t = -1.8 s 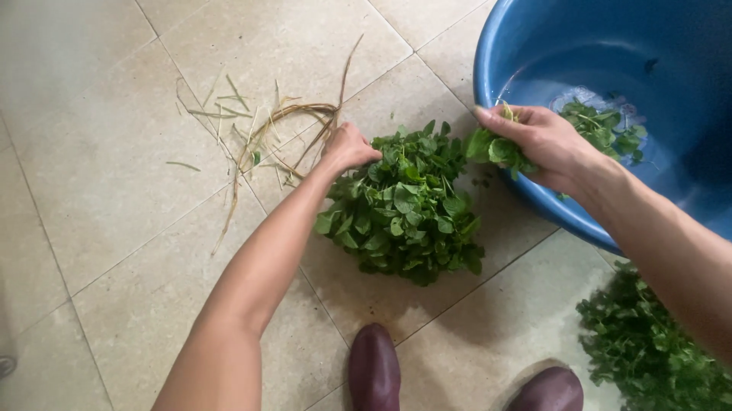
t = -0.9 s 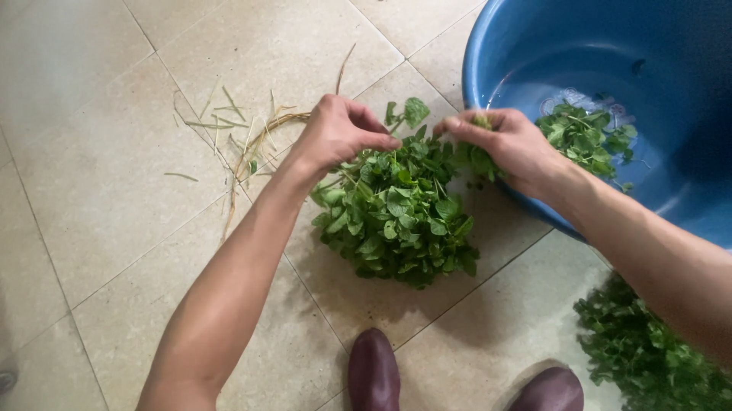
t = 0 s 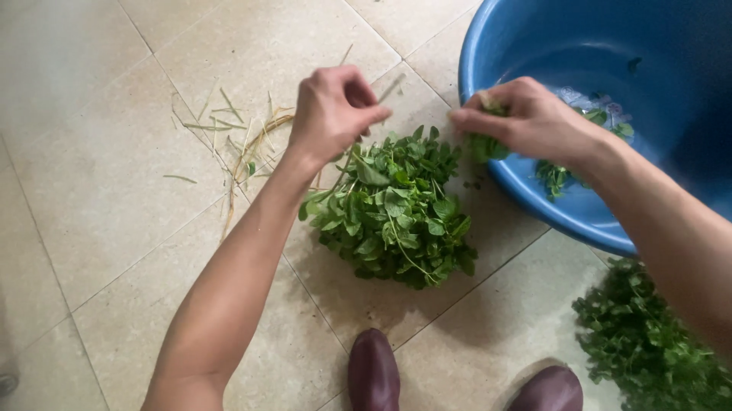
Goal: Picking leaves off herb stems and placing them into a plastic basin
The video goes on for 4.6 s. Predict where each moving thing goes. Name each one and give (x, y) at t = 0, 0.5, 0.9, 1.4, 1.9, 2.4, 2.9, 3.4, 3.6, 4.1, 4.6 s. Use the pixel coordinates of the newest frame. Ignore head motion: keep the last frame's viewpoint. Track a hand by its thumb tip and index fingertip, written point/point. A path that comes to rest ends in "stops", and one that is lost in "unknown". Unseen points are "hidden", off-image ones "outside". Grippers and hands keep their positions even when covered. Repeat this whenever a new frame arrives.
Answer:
first handful of herb leaves: (487, 135) (432, 148) (443, 139) (448, 136) (475, 130) (451, 144) (470, 122) (481, 120) (534, 114) (490, 160) (453, 164)
long herb sprig with knobbed stem end: (366, 128) (393, 120) (414, 120) (409, 113) (383, 104) (371, 90) (377, 75) (325, 53) (206, 71) (179, 108) (179, 108)
herb sprig with thin curved stem: (403, 249) (403, 249) (403, 249) (403, 249) (403, 249) (403, 249) (403, 249) (403, 249) (403, 249) (400, 213) (415, 158)
left hand: (385, 112)/(373, 104) (417, 95)/(396, 91) (423, 120)/(413, 112) (424, 100)/(410, 101) (382, 86)/(375, 81) (366, 71)/(360, 68) (386, 74)/(380, 74) (359, 56)/(356, 52) (237, 87)/(247, 93) (395, 205)/(393, 206) (407, 128)/(407, 132)
right hand: (463, 121)/(459, 146) (400, 162)/(397, 157) (420, 152)/(423, 165) (410, 132)/(413, 141) (453, 104)/(452, 132) (427, 151)/(416, 147) (443, 107)/(441, 104) (469, 85)/(454, 97) (526, 70)/(515, 79) (462, 132)/(464, 143) (421, 166)/(421, 174)

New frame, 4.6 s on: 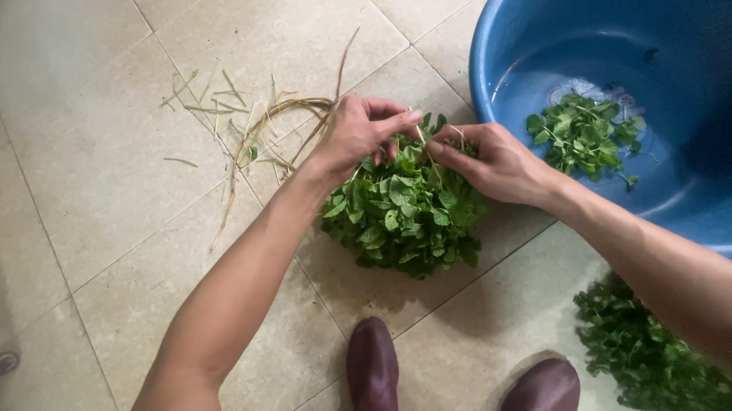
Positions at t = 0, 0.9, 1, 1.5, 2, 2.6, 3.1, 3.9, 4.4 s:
first handful of herb leaves: (462, 154) (465, 153) (464, 152) (478, 151) (481, 144) (589, 123) hidden hidden hidden
herb sprig with thin curved stem: (426, 146) (436, 142) (436, 137) (435, 115) (392, 65) hidden hidden hidden hidden
herb sprig with slender straight stem: hidden hidden hidden hidden hidden (363, 177) (383, 136) (432, 129) (390, 121)
left hand: (417, 116)/(416, 120) (430, 99)/(418, 97) (430, 99)/(418, 98) (414, 77)/(411, 70) (403, 60)/(403, 60) (362, 176)/(359, 169) (383, 137)/(380, 126) (441, 141)/(438, 133) (393, 116)/(388, 115)
right hand: (430, 156)/(429, 164) (432, 129)/(433, 136) (431, 131)/(431, 135) (451, 124)/(434, 126) (473, 110)/(464, 116) (619, 84)/(612, 73) (505, 108)/(494, 110) (440, 120)/(441, 129) (494, 109)/(468, 114)

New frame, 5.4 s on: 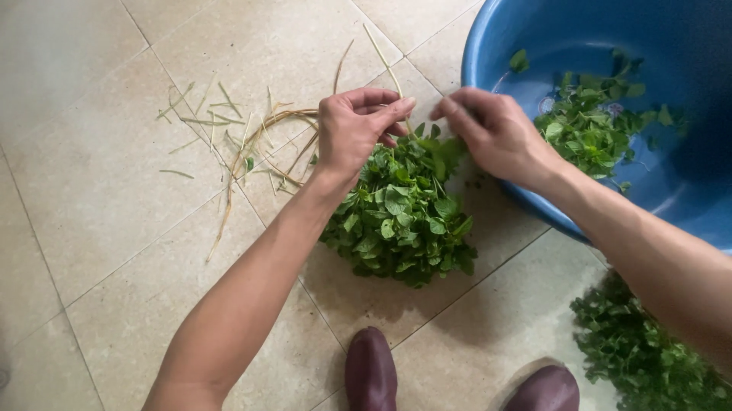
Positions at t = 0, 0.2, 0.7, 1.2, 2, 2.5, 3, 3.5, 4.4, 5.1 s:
herb sprig with slender straight stem: (400, 100) (400, 103) (387, 88) (393, 80) hidden hidden hidden hidden hidden hidden
small leafy herb sprig: hidden hidden hidden hidden hidden (435, 170) (428, 139) (423, 129) (402, 120) (259, 125)
second handful of herb leaves: (471, 123) (445, 140) (491, 90) (454, 134) (502, 130) (509, 156) (470, 126) (461, 132) (469, 116) (486, 133)
left hand: (412, 100)/(397, 98) (411, 96)/(396, 98) (394, 94)/(390, 87) (409, 101)/(402, 93) (402, 160)/(406, 157) (431, 175)/(422, 181) (436, 149)/(428, 149) (439, 138)/(432, 132) (416, 108)/(404, 108) (284, 124)/(255, 116)
right hand: (442, 110)/(439, 124) (410, 146)/(414, 149) (486, 74)/(475, 84) (416, 128)/(422, 139) (498, 87)/(490, 100) (474, 124)/(473, 141) (439, 122)/(429, 117) (418, 125)/(417, 127) (440, 119)/(440, 125) (467, 112)/(463, 121)

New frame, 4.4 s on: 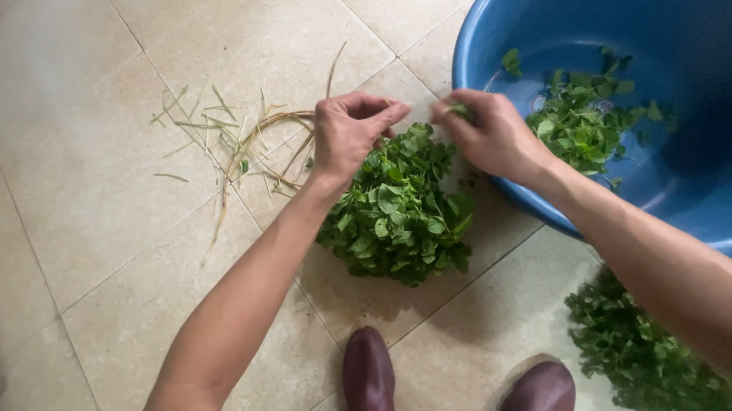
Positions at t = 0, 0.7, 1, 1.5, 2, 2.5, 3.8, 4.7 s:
small leafy herb sprig: (395, 119) (254, 126) hidden hidden hidden hidden hidden hidden
herb sprig with pale stem: hidden hidden (444, 193) (425, 132) (429, 140) (428, 135) (378, 102) (381, 92)
second handful of herb leaves: (461, 113) (479, 130) (460, 197) (455, 150) (481, 104) (462, 129) (434, 149) (447, 123)
left hand: (408, 106)/(397, 107) (279, 125)/(250, 118) (350, 135)/(347, 130) (416, 126)/(401, 139) (422, 147)/(427, 138) (423, 144)/(427, 137) (383, 80)/(371, 93) (398, 93)/(385, 93)
right hand: (433, 117)/(433, 122) (459, 109)/(456, 119) (453, 186)/(459, 198) (442, 155)/(436, 147) (440, 94)/(432, 102) (427, 138)/(433, 147) (406, 160)/(403, 151) (420, 123)/(411, 115)

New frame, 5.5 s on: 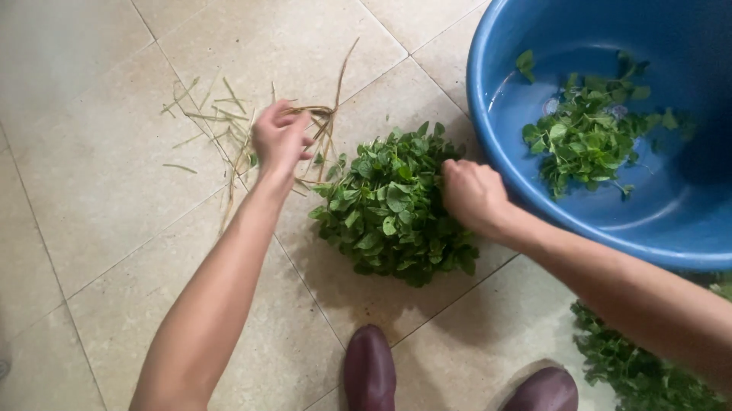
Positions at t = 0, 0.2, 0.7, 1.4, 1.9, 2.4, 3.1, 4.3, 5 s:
herb sprig with long thick stem: (446, 185) (441, 188) (442, 151) (446, 121) (433, 145) (423, 116) (423, 116) (396, 96) (389, 67)
second handful of herb leaves: (460, 199) (455, 195) (481, 160) (501, 101) (503, 122) (467, 126) (463, 128) (491, 132) (494, 119)
left hand: (307, 114)/(284, 105) (355, 118)/(350, 116) (443, 154)/(441, 145) (454, 132)/(457, 116) (432, 146)/(433, 138) (433, 101)/(417, 99) (423, 88)/(410, 92) (382, 72)/(382, 56) (370, 48)/(372, 32)
right hand: (447, 183)/(453, 183) (441, 197)/(452, 193) (441, 167)/(437, 162) (443, 87)/(440, 83) (476, 140)/(480, 142) (429, 132)/(428, 152) (436, 132)/(430, 132) (469, 144)/(453, 148) (485, 110)/(468, 121)

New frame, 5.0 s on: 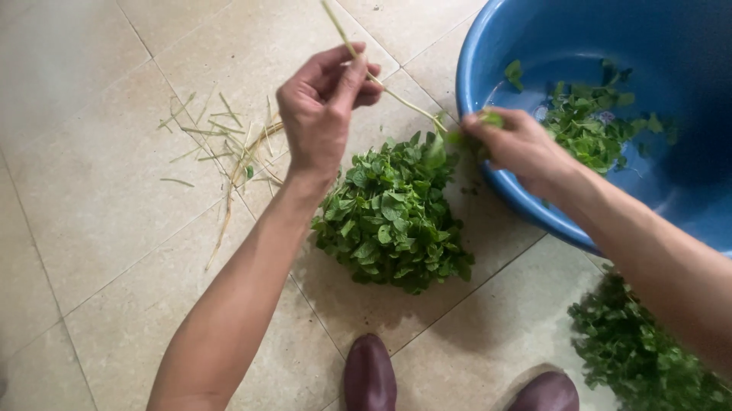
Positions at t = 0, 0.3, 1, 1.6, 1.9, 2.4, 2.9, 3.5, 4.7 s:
herb sprig with long thick stem: (377, 82) (387, 88) (268, 124) (255, 100) stops
leafy herb sprig with thin stem: hidden hidden hidden (429, 168) (412, 137) (446, 146) (392, 157) (397, 118) (390, 104)
second handful of herb leaves: (483, 128) (462, 129) (481, 174) (518, 143) (505, 147) (484, 126) (517, 113) (451, 153) (456, 139)
left hand: (359, 64)/(361, 49) (388, 89)/(390, 76) (288, 127)/(271, 111) (428, 190)/(427, 181) (419, 148)/(414, 146) (441, 160)/(441, 150) (399, 146)/(393, 149) (404, 96)/(390, 104) (385, 82)/(382, 87)
right hand: (473, 120)/(458, 131) (437, 131)/(423, 122) (459, 158)/(461, 171) (487, 139)/(492, 136) (469, 142)/(476, 139) (430, 116)/(434, 111) (489, 105)/(480, 120) (415, 165)/(412, 165) (423, 142)/(413, 153)

